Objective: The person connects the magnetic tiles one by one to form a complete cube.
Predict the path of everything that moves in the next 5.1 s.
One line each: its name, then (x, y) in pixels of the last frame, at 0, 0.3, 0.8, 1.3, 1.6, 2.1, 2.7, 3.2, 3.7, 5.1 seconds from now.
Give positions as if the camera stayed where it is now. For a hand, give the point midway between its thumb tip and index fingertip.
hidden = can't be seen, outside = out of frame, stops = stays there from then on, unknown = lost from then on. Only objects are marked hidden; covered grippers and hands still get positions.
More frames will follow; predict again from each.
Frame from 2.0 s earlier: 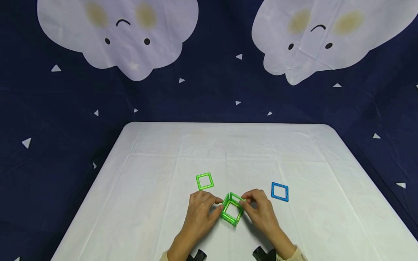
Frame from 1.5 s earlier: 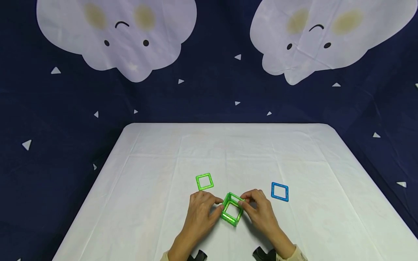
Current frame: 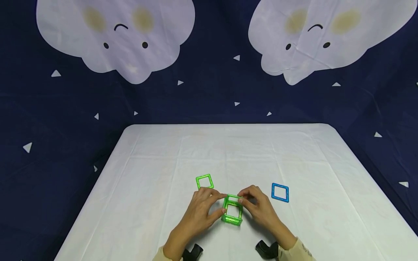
green square magnetic tile: (234, 200) (231, 199) (228, 200) stops
right hand: (239, 199) (236, 197) (234, 196) (235, 188) (232, 181) (221, 170) (209, 171) (206, 175) (205, 177) (208, 175)

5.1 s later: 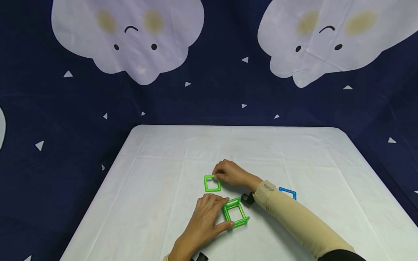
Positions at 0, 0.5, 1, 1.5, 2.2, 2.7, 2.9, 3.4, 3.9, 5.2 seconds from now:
green square magnetic tile: (213, 183) (221, 177) (232, 176) (242, 184) (249, 197) (248, 204) (248, 205) (245, 208) stops
right hand: (214, 177) (224, 172) (236, 173) (247, 182) (254, 196) (253, 204) (253, 205) (250, 207) (253, 202) (293, 199)

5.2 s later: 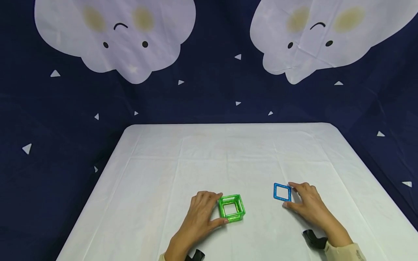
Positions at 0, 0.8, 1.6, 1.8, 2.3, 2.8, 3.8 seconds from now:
blue square magnetic tile: (282, 192) (281, 194) (277, 191) (274, 190) (260, 188) (246, 193) (232, 202)
right hand: (287, 194) (287, 196) (282, 194) (279, 193) (265, 191) (251, 196) (236, 204)

